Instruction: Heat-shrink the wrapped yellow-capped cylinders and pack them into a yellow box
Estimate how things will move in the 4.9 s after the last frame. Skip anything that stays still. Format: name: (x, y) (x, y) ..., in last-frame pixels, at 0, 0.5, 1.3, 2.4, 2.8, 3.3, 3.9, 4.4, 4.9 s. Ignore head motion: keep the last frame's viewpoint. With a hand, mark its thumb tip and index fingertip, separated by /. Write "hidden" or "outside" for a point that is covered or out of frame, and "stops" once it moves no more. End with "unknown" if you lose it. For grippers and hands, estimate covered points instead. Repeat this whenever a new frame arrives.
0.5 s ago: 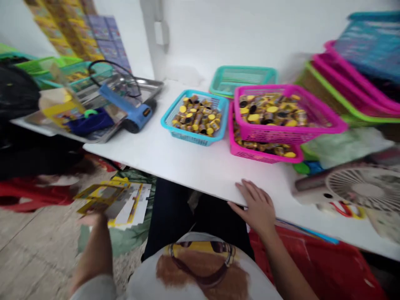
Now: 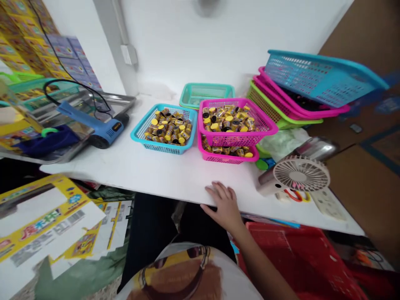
blue basket of yellow-capped cylinders: (166, 129) (166, 129) (166, 129) (167, 128) (165, 124) (163, 120) (163, 111) (165, 103) (165, 103)
yellow printed cardboard box: hidden (159, 213) (189, 190) stops
right hand: (203, 203)/(205, 189) (203, 199)/(198, 185) unknown

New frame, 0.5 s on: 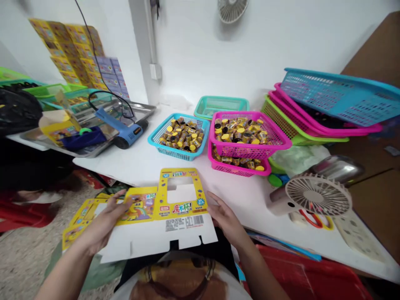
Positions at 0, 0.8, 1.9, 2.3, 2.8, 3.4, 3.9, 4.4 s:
blue basket of yellow-capped cylinders: (180, 137) (180, 137) (180, 135) (178, 130) (177, 127) (178, 119) (180, 113) (180, 113)
yellow printed cardboard box: (164, 213) (194, 195) stops
left hand: (135, 196)/(127, 191) (156, 196)/(158, 186) (176, 155)/(175, 149) (173, 150)/(172, 145) (169, 150)/(168, 145) (169, 138)/(166, 134) (196, 140)/(193, 133) (208, 137)/(210, 140)

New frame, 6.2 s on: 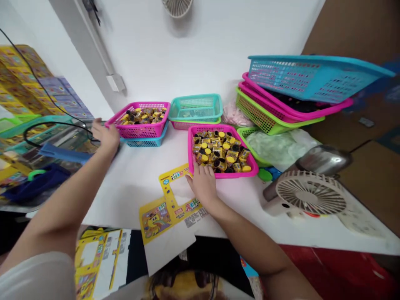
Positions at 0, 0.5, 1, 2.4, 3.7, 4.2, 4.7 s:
pink basket of yellow-capped cylinders: (220, 151) (208, 163) (191, 154) (193, 148) stops
yellow printed cardboard box: (172, 215) (163, 235) (160, 243) (224, 199) (193, 256) (161, 239) (172, 224)
right hand: (187, 175)/(193, 166) (198, 188)/(206, 192) (217, 171)/(216, 168) (248, 232)/(276, 210) unknown

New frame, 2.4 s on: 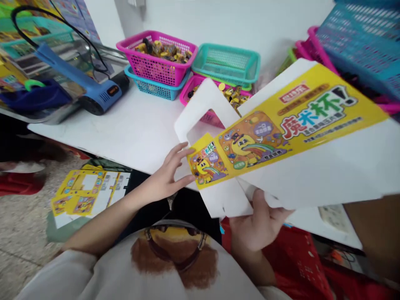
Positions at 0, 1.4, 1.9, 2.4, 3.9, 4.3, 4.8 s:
yellow printed cardboard box: (269, 146) (205, 192) (190, 165) (200, 159) (203, 170) (204, 163) (204, 168)
left hand: (194, 176)/(193, 152) (184, 173)/(183, 170) unknown

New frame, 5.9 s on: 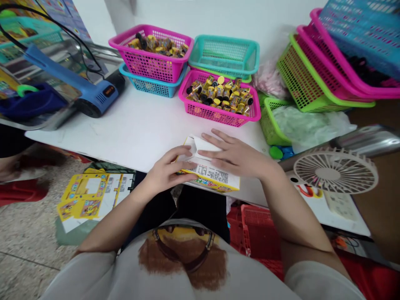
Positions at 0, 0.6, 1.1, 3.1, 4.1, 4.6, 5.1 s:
yellow printed cardboard box: (211, 167) (206, 165) (210, 162) hidden (181, 142) (182, 141) (185, 140)
left hand: (193, 177)/(195, 168) (193, 181)/(185, 144) (170, 164)/(170, 139) unknown
right hand: (212, 163)/(196, 154) (244, 142)/(232, 135) unknown

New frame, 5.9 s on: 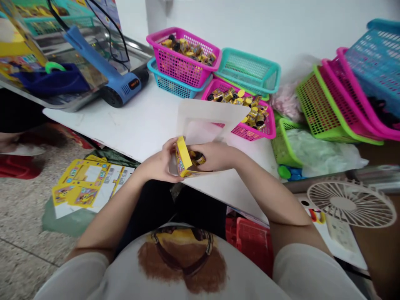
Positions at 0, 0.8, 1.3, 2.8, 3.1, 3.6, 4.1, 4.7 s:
left hand: (181, 179)/(177, 135) (181, 181)/(179, 137) (181, 180)/(180, 137) (180, 179)/(183, 141) stops
right hand: (195, 171)/(181, 157) (205, 153)/(199, 145) (193, 162)/(193, 153) (198, 162)/(191, 153) (194, 155)/(192, 156) (209, 156)/(209, 150) (212, 152)/(207, 153) (201, 168)/(210, 163)

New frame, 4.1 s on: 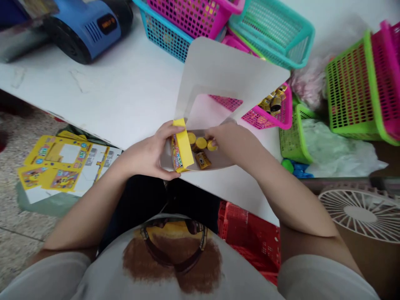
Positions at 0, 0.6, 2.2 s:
right hand: (217, 141)/(209, 142) (201, 161)/(213, 155) unknown

